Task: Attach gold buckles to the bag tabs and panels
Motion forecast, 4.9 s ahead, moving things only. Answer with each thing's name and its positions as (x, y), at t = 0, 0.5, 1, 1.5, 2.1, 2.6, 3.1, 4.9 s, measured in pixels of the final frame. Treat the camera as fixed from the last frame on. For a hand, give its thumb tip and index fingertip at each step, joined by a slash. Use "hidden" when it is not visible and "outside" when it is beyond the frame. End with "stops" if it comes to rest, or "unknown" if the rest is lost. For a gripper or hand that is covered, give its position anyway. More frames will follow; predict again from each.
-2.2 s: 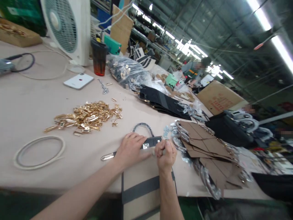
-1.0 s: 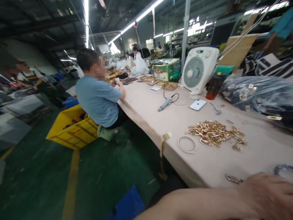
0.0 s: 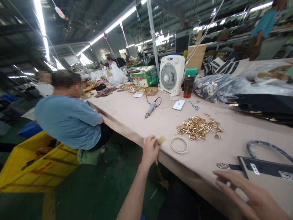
tan tape backing strip: (157, 158) (157, 157) (156, 161) (138, 171) (137, 165) (142, 168) (140, 169) hidden
white masking tape strip: (165, 137) (161, 138) (159, 140) (155, 135) (173, 178) (190, 194) (210, 214) hidden
left hand: (157, 145)/(159, 140) (157, 143)/(159, 143) (155, 144)/(157, 145) (128, 162)/(130, 165) (136, 144)/(137, 149) (138, 145)/(139, 148) (141, 158)/(141, 160) unknown
right hand: (213, 184)/(210, 172) (168, 139)/(160, 132) (163, 139)/(159, 140) (164, 132)/(164, 132) (182, 169)/(188, 172) unknown

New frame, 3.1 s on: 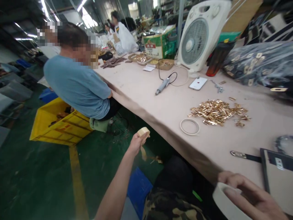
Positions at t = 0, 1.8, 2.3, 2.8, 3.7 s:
tan tape backing strip: (144, 142) hidden outside hidden hidden

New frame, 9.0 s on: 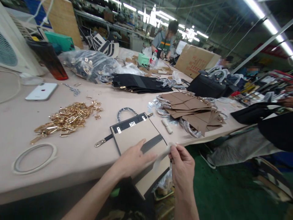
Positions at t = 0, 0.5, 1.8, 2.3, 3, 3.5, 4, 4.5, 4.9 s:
white masking tape strip: (163, 156) (164, 150) (153, 158) (138, 161) (138, 143) (137, 141) (137, 141) (136, 137) (140, 139)
left hand: (155, 153)/(146, 140) (164, 149)/(168, 161) (153, 158)/(149, 168) (146, 149)/(148, 156) (139, 141)/(143, 144) (138, 140)/(142, 143) (138, 140)/(143, 140) (137, 136)/(139, 129) (138, 141)/(137, 125)
right hand: (171, 147)/(170, 145) (166, 154)/(165, 151) (156, 158)/(156, 161) (165, 156)/(165, 159) (142, 115)/(144, 118) (140, 116)/(142, 118) (140, 119)/(140, 113) (139, 114)/(140, 113) (144, 134)/(141, 129)

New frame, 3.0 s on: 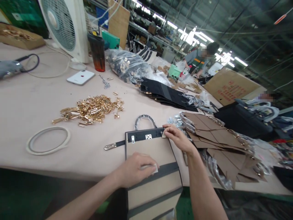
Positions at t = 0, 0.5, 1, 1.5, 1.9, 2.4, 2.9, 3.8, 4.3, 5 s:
white masking tape strip: (155, 169) (153, 166) (154, 166) (153, 158) (157, 165) (154, 176) (156, 181) (147, 165) (143, 173) hidden
left hand: (157, 168)/(159, 173) (156, 165)/(159, 170) (156, 166)/(161, 167) (156, 159)/(157, 148) (156, 168)/(158, 143) (156, 181)/(163, 161) (157, 180)/(156, 188) (150, 162)/(151, 168) (148, 174)/(150, 176) (146, 173)/(148, 176)
right hand: (165, 132)/(165, 136) (163, 132)/(163, 135) (160, 134)/(161, 128) (161, 129)/(161, 127) (167, 162)/(164, 152) (158, 178)/(156, 182) (160, 179)/(160, 181) (167, 152)/(167, 150) (136, 139)/(134, 140) (130, 138)/(129, 140)

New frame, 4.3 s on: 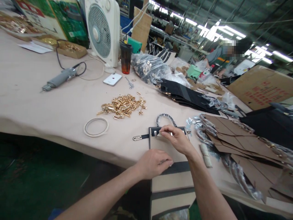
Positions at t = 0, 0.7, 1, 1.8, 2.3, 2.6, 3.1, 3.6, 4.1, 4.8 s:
white masking tape strip: (168, 163) hidden hidden (169, 156) (169, 151) (171, 156) (172, 157) (176, 162) stops
left hand: (173, 163)/(174, 166) (172, 163)/(173, 166) (172, 162)/(173, 166) (171, 155)/(175, 153) (169, 152)/(165, 133) (170, 156)/(173, 138) (174, 162)/(180, 155) (177, 162)/(182, 165) (177, 160)/(177, 165) (177, 159)/(177, 164)
right hand: (162, 133)/(161, 133) (156, 132)/(155, 134) (155, 132)/(154, 133) (156, 128)/(153, 128) (184, 142)/(181, 139) (175, 158)/(171, 151) (177, 161)/(176, 163) (180, 162)/(179, 164) (178, 162)/(178, 164) (180, 162)/(177, 162)

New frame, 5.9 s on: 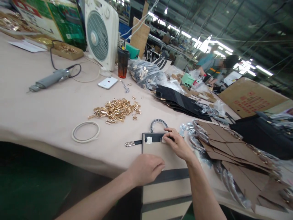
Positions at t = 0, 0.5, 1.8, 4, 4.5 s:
white masking tape strip: hidden hidden (161, 152) outside hidden
left hand: (163, 167)/(163, 169) (163, 166)/(162, 169) (162, 155)/(158, 136) (14, 133)/outside unknown
right hand: (165, 137)/(163, 140) (163, 137)/(162, 140) (186, 137)/(185, 133) unknown

